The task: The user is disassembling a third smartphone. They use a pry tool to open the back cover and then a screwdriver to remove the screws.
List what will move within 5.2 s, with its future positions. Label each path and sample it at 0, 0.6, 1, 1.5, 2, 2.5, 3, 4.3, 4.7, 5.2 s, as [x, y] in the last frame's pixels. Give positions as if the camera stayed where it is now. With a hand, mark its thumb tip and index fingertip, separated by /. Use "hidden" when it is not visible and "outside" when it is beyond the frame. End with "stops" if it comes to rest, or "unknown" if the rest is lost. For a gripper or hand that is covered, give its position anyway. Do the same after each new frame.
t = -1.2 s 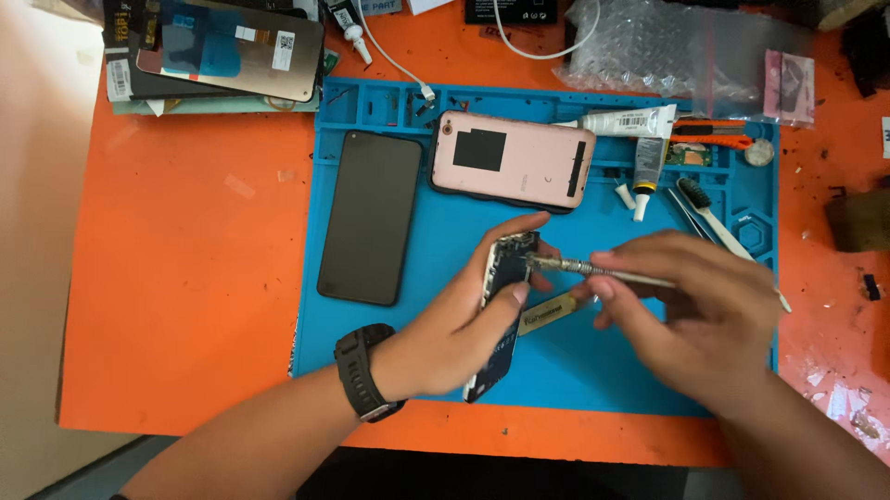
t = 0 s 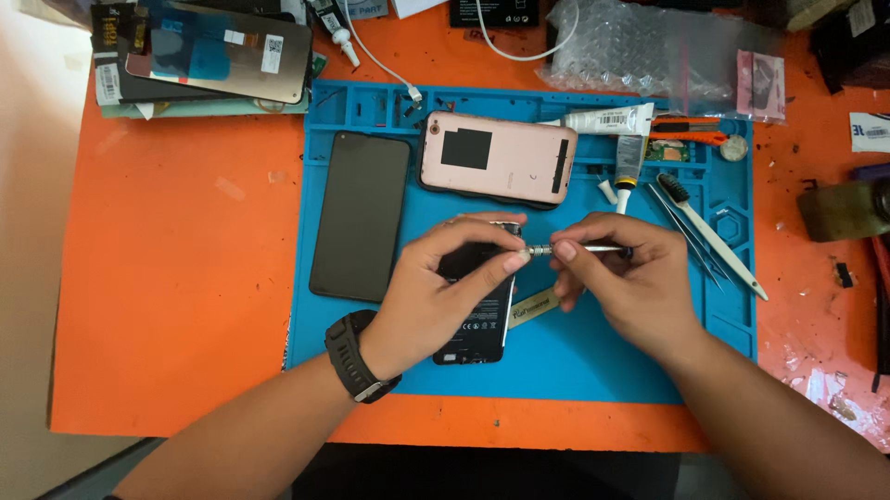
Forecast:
opened smartphone with exposed black battery: [476, 294] [478, 295] [479, 296] [489, 301] [492, 297] [512, 296] [521, 311] stops
silver precision screwdriver: [573, 250] [610, 224] [593, 244] hidden hidden hidden hidden [588, 256] stops
left hand: [519, 261]/[525, 248] [521, 298]/[489, 222] [522, 297]/[487, 232] [510, 303]/[481, 232] [519, 310]/[502, 228] [528, 314]/[535, 234] [536, 326]/[547, 248] [538, 339]/[556, 267] [533, 340]/[550, 261] [531, 336]/[550, 267]
right hand: [559, 250]/[551, 245] [616, 240]/[609, 210] [604, 255]/[597, 244] [506, 308]/[511, 255] [517, 296]/[521, 248] [529, 285]/[530, 238] [523, 334]/[534, 236] [550, 324]/[576, 263] [557, 302]/[590, 248] [586, 296]/[589, 251]

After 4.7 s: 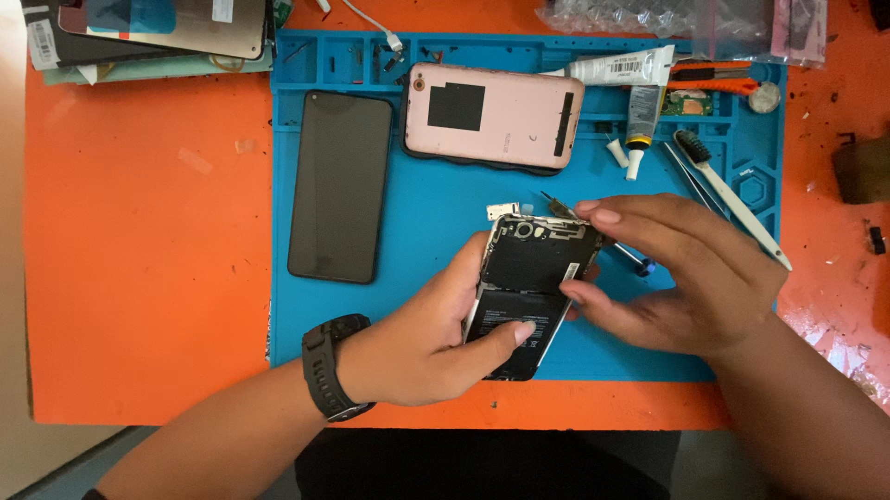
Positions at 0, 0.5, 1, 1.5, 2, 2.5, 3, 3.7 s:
opened smartphone with exposed black battery: [527, 294] [523, 293] [520, 197] [445, 220] [438, 208] [444, 216] [438, 216] [434, 211]
metal tweezers: [705, 196] [705, 196] [704, 194] [703, 193] [669, 157] [580, 212] [603, 292] [630, 281]
left hand: [530, 326]/[550, 235] [528, 321]/[550, 241] [462, 279]/[472, 187] [439, 205]/[439, 160] [461, 221]/[428, 151] [490, 245]/[442, 156] [476, 242]/[427, 148] [478, 236]/[422, 153]
right hand: [557, 280]/[597, 219] [591, 273]/[595, 221] [609, 212]/[617, 202] [685, 200]/[722, 182] [688, 180]/[662, 189] [572, 242]/[565, 177] [575, 284]/[605, 275] [579, 277]/[574, 258]

